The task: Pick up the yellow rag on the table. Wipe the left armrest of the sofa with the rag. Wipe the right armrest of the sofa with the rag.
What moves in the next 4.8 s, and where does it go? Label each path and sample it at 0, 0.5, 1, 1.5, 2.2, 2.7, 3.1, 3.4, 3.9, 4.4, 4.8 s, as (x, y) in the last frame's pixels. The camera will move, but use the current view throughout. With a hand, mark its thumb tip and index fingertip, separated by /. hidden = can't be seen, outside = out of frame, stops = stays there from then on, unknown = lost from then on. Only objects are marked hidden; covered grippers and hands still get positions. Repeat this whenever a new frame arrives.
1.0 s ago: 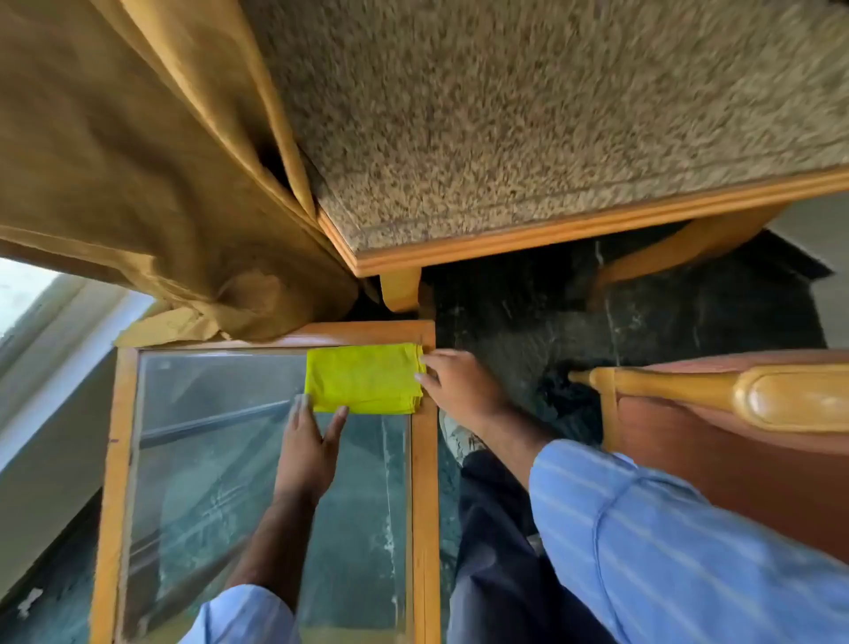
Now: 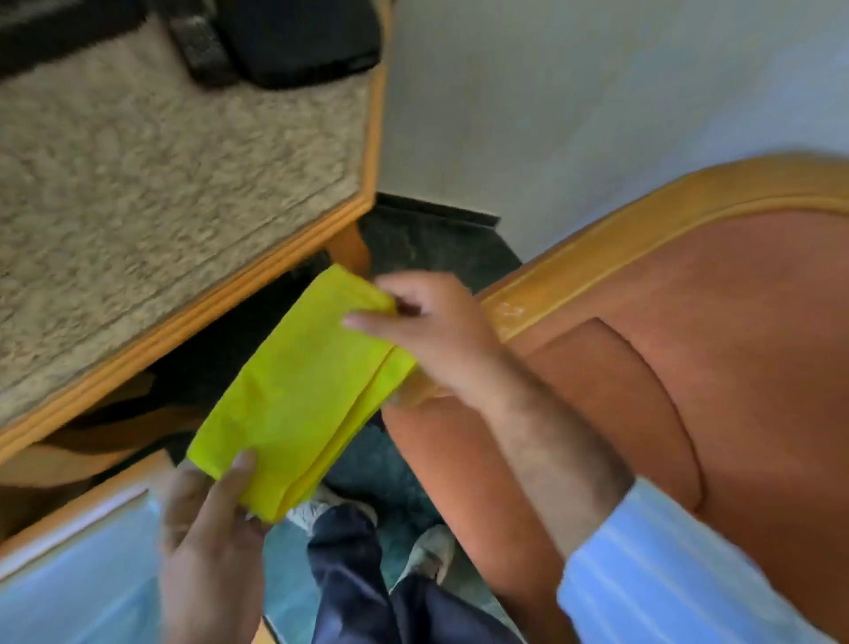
yellow folded rag: (305, 392) (536, 288) (550, 297) (499, 329) (498, 326) (546, 299) (537, 295) (698, 398) outside outside outside
left hand: (241, 461)/(240, 432) (478, 325)/(448, 295) (554, 323)/(548, 257) (490, 363)/(490, 301) (508, 350)/(508, 292) (564, 252)/(534, 207) (588, 246)/(568, 241) unknown
right hand: (345, 322)/(356, 322) (573, 257)/(579, 253) (615, 203)/(618, 177) (619, 197)/(612, 178) (626, 195)/(615, 179) (623, 240)/(661, 221) (498, 344)/(503, 348) (676, 483)/(673, 472) outside outside outside

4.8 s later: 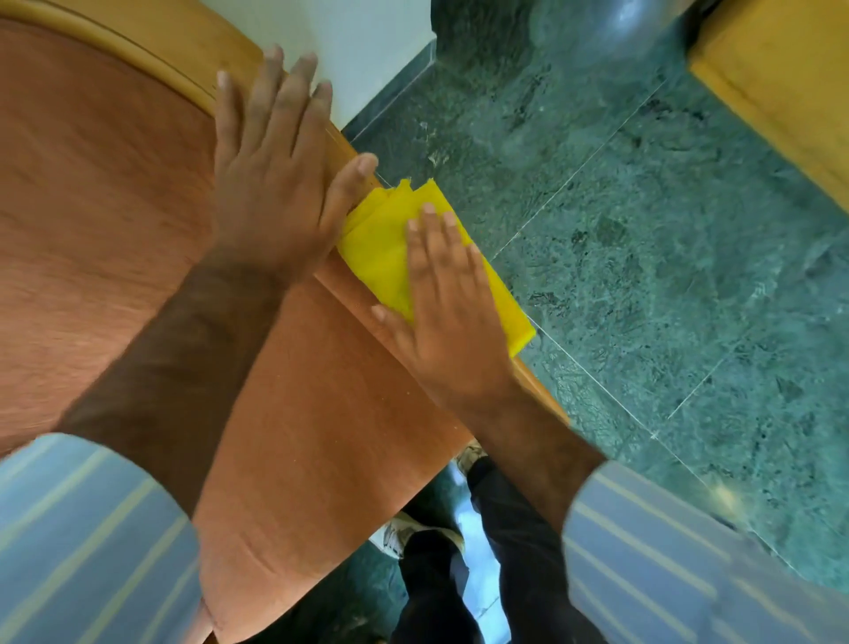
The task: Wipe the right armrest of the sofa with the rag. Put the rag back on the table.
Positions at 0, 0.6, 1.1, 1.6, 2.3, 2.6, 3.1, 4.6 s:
yellow folded rag: (427, 266) (474, 331) (526, 397) (415, 242) (464, 331) (433, 321) (151, 629) outside
left hand: (363, 152)/(311, 88) (358, 171)/(315, 79) (370, 175)/(317, 83) (369, 173)/(317, 87) (408, 286)/(345, 283) (361, 310)/(358, 300) outside/(159, 580) outside
right hand: (380, 301)/(423, 225) (434, 362)/(462, 296) (480, 413)/(511, 351) (346, 252)/(391, 185) (488, 364)/(528, 327) (490, 366)/(508, 353) outside outside

